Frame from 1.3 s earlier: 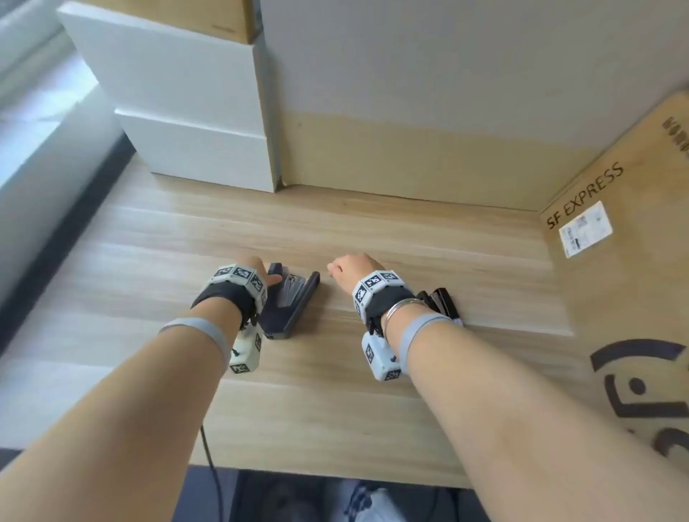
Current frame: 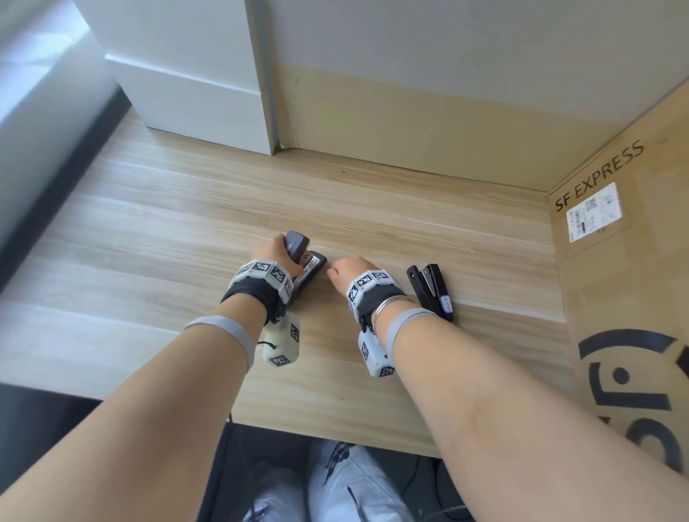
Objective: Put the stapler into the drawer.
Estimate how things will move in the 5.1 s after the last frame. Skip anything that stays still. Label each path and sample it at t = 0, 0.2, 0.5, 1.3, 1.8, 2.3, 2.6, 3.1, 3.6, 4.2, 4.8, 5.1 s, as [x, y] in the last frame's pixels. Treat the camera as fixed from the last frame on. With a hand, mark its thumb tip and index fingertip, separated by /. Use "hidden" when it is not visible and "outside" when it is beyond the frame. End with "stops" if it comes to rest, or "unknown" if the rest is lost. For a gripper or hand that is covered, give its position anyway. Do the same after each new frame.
large dark gray stapler: [298, 267] [274, 268] [193, 302] [43, 478] [95, 455] [111, 442] [90, 457] [58, 485] stops
small black stapler: [432, 292] [432, 292] [432, 292] [432, 292] [432, 292] [432, 292] [432, 292] [432, 292] [414, 285] [391, 275] [168, 365] [36, 454]
left hand: [303, 265]/[287, 251] [275, 267]/[261, 250] [194, 304]/[179, 283] [50, 486]/[28, 478] [103, 465]/[86, 452] [118, 460]/[94, 442] [84, 456]/[78, 432] [88, 386]/[89, 369] [259, 300]/[257, 291] [265, 289]/[264, 284] [115, 361]/[128, 353] [15, 440]/[45, 423]
right hand: [333, 265]/[341, 279] [323, 270]/[330, 283] [277, 297]/[275, 293] [185, 344]/[181, 310] [186, 347]/[181, 311] [185, 348]/[183, 311] [182, 349]/[181, 313] [220, 331]/[222, 306] [411, 292]/[412, 274] [387, 294]/[407, 268] [168, 361]/[208, 319] [63, 455]/[105, 395]

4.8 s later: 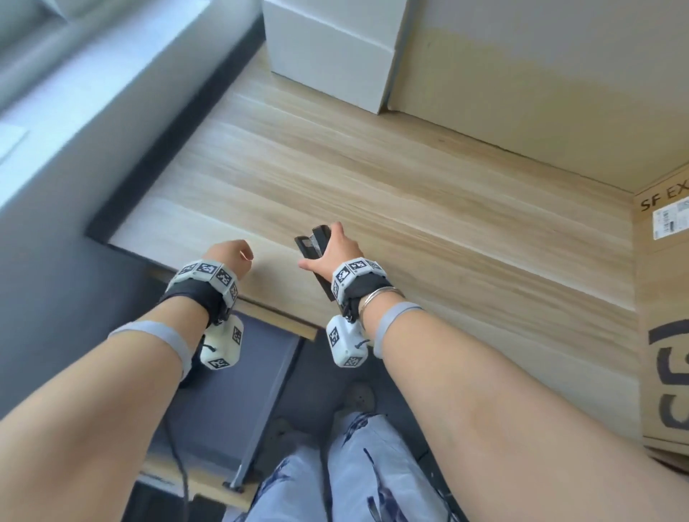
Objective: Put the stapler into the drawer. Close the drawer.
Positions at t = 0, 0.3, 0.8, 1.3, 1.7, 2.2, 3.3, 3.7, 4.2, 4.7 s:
small black stapler: [317, 256] [211, 302] [209, 358] [217, 368] [214, 367] [176, 373] [176, 373] [176, 373] hidden hidden
gray drawer with wooden front: [226, 398] [226, 398] [226, 398] [226, 398] [226, 398] [226, 398] [222, 374] [240, 343] [246, 316] [242, 313]
left hand: [243, 259]/[249, 257] [159, 305]/[176, 300] [152, 356]/[168, 350] [165, 369]/[178, 364] [166, 373]/[177, 369] [141, 386]/[153, 378] [155, 446]/[155, 449] [196, 355]/[196, 384] [231, 303]/[217, 319] [237, 300]/[219, 312]
right hand: [297, 262]/[327, 238] [204, 321]/[232, 285] [222, 351]/[231, 321] [225, 366]/[247, 352] [232, 361]/[250, 349] [218, 314]/[214, 322] [292, 270]/[287, 242] stops

